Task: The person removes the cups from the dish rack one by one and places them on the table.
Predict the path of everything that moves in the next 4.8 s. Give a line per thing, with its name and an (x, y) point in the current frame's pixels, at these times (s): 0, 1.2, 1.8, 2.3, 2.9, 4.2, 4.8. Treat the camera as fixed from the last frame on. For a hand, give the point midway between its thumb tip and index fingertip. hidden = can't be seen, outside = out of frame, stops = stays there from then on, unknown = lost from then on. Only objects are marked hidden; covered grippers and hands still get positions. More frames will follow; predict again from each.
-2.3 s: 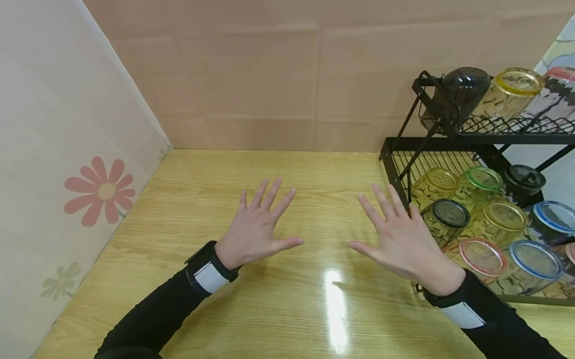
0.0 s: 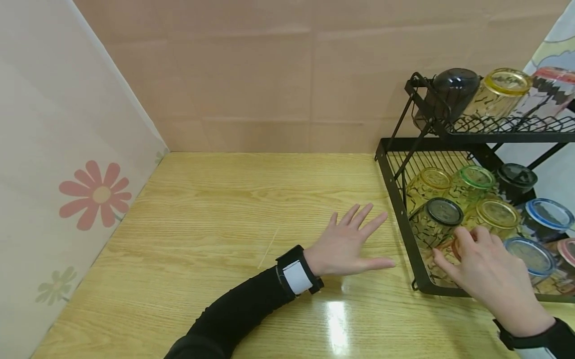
pink translucent cup: (452, 262) (436, 228) (400, 213) (379, 215) (319, 229) (221, 184) (208, 178)
left hand: (398, 239) (403, 203) (381, 186) (366, 190) (318, 203) (228, 169) (214, 164)
right hand: (458, 257) (452, 210) (416, 196) (389, 207) (381, 236) (410, 220) (424, 211)

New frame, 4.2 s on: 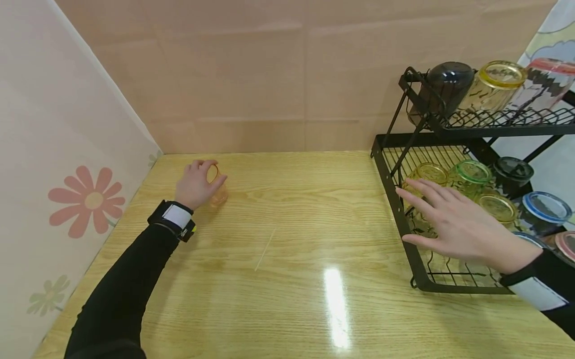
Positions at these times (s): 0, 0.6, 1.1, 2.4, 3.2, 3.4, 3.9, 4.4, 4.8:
pink translucent cup: (215, 185) (201, 180) (198, 181) (190, 181) stops
smoky gray translucent cup: (435, 213) (435, 213) (435, 213) (435, 213) (429, 219) (427, 216) (444, 212) (425, 202) (401, 201)
left hand: (222, 170) (207, 165) (203, 166) (272, 162) (326, 192) (333, 194) (352, 202) (361, 196) (361, 180)
right hand: (407, 217) (420, 208) (434, 206) (425, 211) (424, 209) (427, 206) (448, 193) (428, 182) (401, 180)

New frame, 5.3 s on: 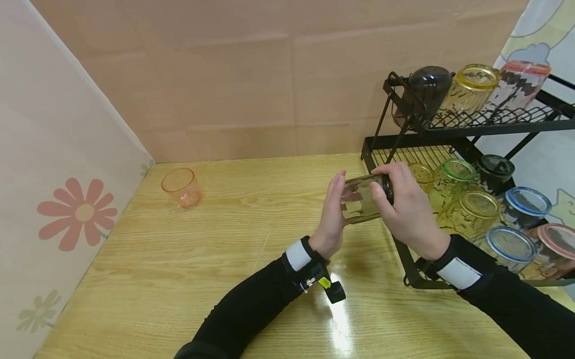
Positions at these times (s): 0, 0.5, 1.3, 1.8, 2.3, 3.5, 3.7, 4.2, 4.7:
smoky gray translucent cup: (365, 197) (358, 198) (310, 218) (274, 216) (244, 200) (229, 185) (229, 185) (222, 183) (222, 183)
left hand: (348, 173) (346, 177) (309, 193) (283, 195) (256, 187) (239, 171) (239, 171) (244, 157) (274, 160)
right hand: (381, 178) (370, 184) (366, 217) (376, 220) (386, 214) (404, 193) (407, 189) (408, 175) (405, 170)

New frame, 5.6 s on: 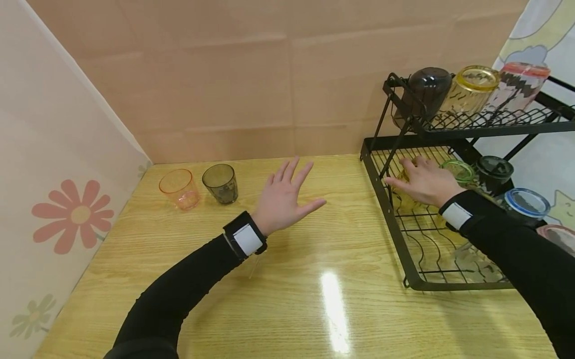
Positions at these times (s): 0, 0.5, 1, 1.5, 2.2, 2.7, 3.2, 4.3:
yellow translucent cup: (406, 195) (407, 194) (410, 190) (413, 189) (417, 190) (403, 193) (367, 195) (318, 215)
left hand: (322, 181) (339, 195) (358, 207) (371, 206) (376, 200) (367, 179) (340, 173) (317, 189)
right hand: (402, 171) (404, 172) (413, 169) (420, 162) (430, 170) (413, 165) (380, 170) (353, 217)

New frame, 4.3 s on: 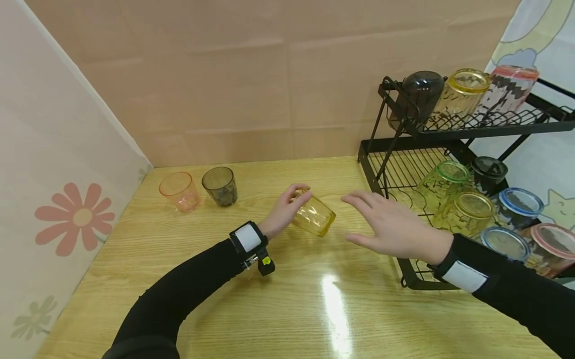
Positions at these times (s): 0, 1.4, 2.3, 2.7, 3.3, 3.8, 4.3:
yellow translucent cup: (314, 214) (263, 185) (256, 181) stops
clear cup with blue base: (498, 248) (498, 248) (498, 248) (498, 248) (498, 248) (474, 251) (474, 244)
left hand: (315, 190) (280, 173) (276, 163) (289, 162) (319, 176) unknown
right hand: (349, 218) (438, 225) (479, 225) (489, 225) (486, 229) (489, 245) (487, 227)

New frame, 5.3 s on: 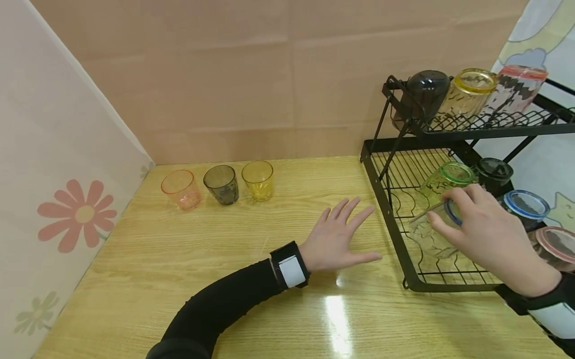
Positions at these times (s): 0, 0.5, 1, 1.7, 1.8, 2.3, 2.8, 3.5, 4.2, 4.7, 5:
clear cup with blue base: (436, 226) (399, 214) (379, 208) (358, 205) (355, 213) (332, 217) (309, 196) (298, 184) (299, 182) stops
left hand: (384, 232) (384, 203) (369, 181) (358, 182) (358, 189) (349, 202) (327, 186) (315, 174) (317, 169) (319, 168) (314, 176)
right hand: (448, 209) (409, 197) (396, 193) (372, 197) (370, 208) (385, 236) (396, 238) (412, 230) (420, 220) (427, 213) (434, 208)

